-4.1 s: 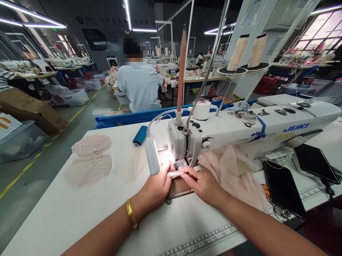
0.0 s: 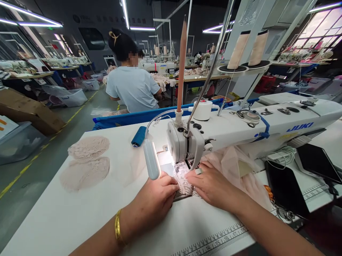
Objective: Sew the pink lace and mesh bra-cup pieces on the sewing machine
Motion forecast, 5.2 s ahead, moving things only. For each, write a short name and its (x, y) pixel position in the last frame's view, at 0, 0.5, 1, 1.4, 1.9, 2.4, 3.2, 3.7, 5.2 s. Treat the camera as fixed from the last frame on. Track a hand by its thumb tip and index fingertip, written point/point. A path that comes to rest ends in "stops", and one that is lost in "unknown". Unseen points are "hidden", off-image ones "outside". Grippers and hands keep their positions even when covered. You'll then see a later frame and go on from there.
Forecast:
pink lace cup piece: (183, 180) (183, 179) (179, 171) (177, 170) (180, 175) (176, 169) (130, 206) outside (45, 225)
left hand: (171, 191)/(182, 193) (171, 191)/(183, 191) (171, 184)/(179, 184) (178, 179)/(178, 179) (172, 189)/(181, 190) (172, 177)/(177, 179) (173, 151)/(173, 152) (12, 243)/(13, 247) (56, 196)/(62, 203)
right hand: (196, 185)/(194, 188) (195, 183)/(189, 185) (185, 190)/(183, 187) (185, 173)/(183, 181) (187, 186)/(186, 190) (188, 178)/(183, 179) (189, 186)/(175, 184) (151, 233)/(143, 242) (56, 214)/(54, 217)

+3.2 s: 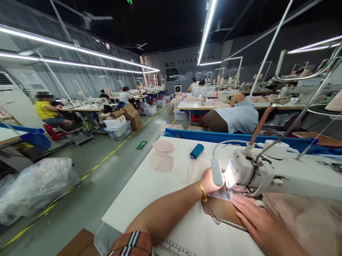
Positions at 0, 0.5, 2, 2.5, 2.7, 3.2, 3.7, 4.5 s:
pink lace cup piece: (196, 189) (165, 190) (156, 173) (155, 181) (150, 183) (164, 188) (168, 216) (143, 193)
pink lace cup piece: (162, 163) (162, 163) (162, 163) (160, 188) (156, 189) hidden hidden hidden
pink lace cup piece: (164, 147) (164, 147) (164, 147) (164, 147) (164, 147) (163, 146) (149, 188) (146, 200)
left hand: (232, 170)/(231, 171) (162, 170)/(157, 173) (162, 162)/(160, 167) (161, 177)/(157, 178) (156, 174)/(154, 176) (166, 154)/(167, 149) (138, 186)/(138, 185) (135, 184)/(130, 190)
right hand: (242, 214)/(230, 199) (208, 216)/(201, 218) (160, 171)/(159, 172) (158, 172)/(162, 165) (155, 181)/(158, 174) (157, 180)/(164, 185) (158, 199)/(166, 206) (150, 177)/(152, 174)

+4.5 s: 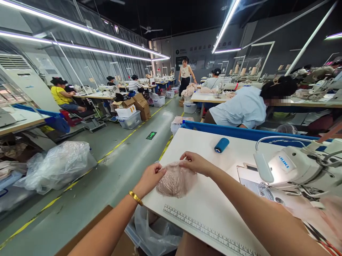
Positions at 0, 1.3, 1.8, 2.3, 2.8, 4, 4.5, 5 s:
pink lace cup piece: (175, 178) (180, 187) (209, 215) (257, 220) (322, 227) outside outside outside
thin pale rubber band: hidden hidden hidden hidden hidden (314, 231) outside (256, 236)
left hand: (169, 169)/(163, 174) (178, 185)/(175, 182) (216, 213)/(215, 206) unknown
right hand: (180, 164)/(181, 162) (191, 192)/(187, 189) (215, 200)/(210, 199) outside outside (316, 228)/(285, 197) outside/(245, 215) (243, 252)/(236, 213)

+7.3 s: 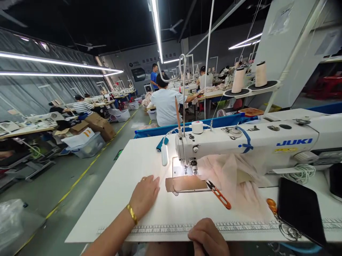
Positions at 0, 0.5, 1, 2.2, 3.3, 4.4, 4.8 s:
sheer pink mesh piece: (155, 173) (162, 202) (158, 216) (185, 199) (182, 197) stops
left hand: (157, 187)/(160, 183) (154, 194)/(150, 197) (150, 203)/(142, 205) (183, 188)/(181, 190) (181, 182)/(177, 182) stops
right hand: (194, 236)/(189, 242) (197, 226)/(194, 232) (168, 199)/(173, 195) (186, 192)/(191, 193) (182, 179)/(184, 183) (183, 179)/(185, 185) (184, 182)/(184, 185)

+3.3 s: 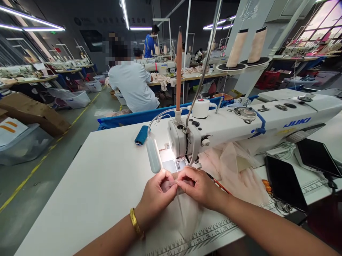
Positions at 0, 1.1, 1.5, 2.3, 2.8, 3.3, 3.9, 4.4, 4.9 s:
sheer pink mesh piece: (186, 212) (181, 211) (181, 211) (184, 208) (185, 208) (186, 204) (183, 210) (187, 205) (186, 200)
left hand: (177, 186)/(172, 185) (179, 186)/(173, 187) (179, 187)/(171, 188) (180, 182)/(177, 185) (178, 183)/(180, 186) (181, 183)/(178, 181) (176, 178)/(173, 186) (177, 181)/(181, 185) (178, 182)/(183, 177)
right hand: (179, 181)/(182, 186) (180, 181)/(183, 189) (181, 183)/(182, 187) (181, 181)/(183, 185) (181, 181)/(178, 183) (181, 178)/(181, 183) (182, 176)/(184, 182) (183, 173)/(182, 176) (188, 173)/(184, 178)

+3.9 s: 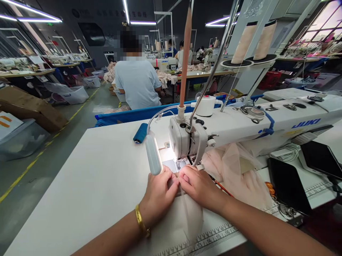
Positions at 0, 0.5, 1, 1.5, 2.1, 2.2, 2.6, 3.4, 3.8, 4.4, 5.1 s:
sheer pink mesh piece: (184, 215) (188, 210) (186, 206) (186, 201) (185, 199) (185, 198) (180, 172) (180, 168) stops
left hand: (176, 179)/(172, 187) (177, 182)/(182, 186) (178, 183)/(183, 177) (178, 181)/(183, 175) (187, 234)/(184, 185) (181, 223)/(181, 195) (172, 181)/(177, 176) (179, 171)/(177, 180) (179, 167)/(174, 180) unknown
right hand: (182, 177)/(184, 183) (183, 173)/(182, 177) (189, 174)/(184, 179) (189, 170)/(182, 170) (191, 202)/(185, 185) (195, 203)/(189, 192) (193, 165)/(190, 167) (191, 165)/(186, 164) (190, 165)/(189, 171) (192, 165)/(188, 166) (193, 165)/(189, 168)

